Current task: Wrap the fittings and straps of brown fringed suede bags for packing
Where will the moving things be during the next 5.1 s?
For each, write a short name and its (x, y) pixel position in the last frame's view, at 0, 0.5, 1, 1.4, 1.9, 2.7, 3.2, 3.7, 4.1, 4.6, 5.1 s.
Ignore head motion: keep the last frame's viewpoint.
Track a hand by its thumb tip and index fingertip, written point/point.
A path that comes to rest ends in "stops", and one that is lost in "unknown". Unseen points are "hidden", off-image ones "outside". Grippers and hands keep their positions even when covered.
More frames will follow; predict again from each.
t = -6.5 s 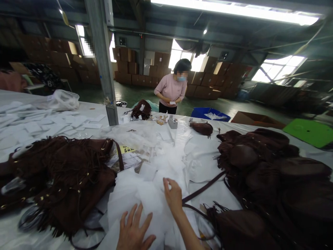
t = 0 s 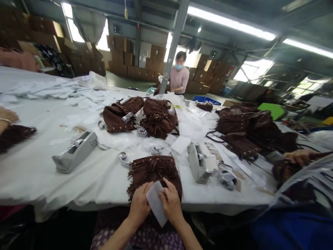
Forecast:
white foam wrapping sheet: (157, 202) (161, 182) (185, 186) (190, 180) (189, 175) (187, 168) (169, 176) (161, 165) (162, 168) (159, 168) (156, 164)
right hand: (161, 192)/(159, 192) (169, 173)/(170, 170) (185, 176)/(186, 175) (194, 175)/(192, 177) unknown

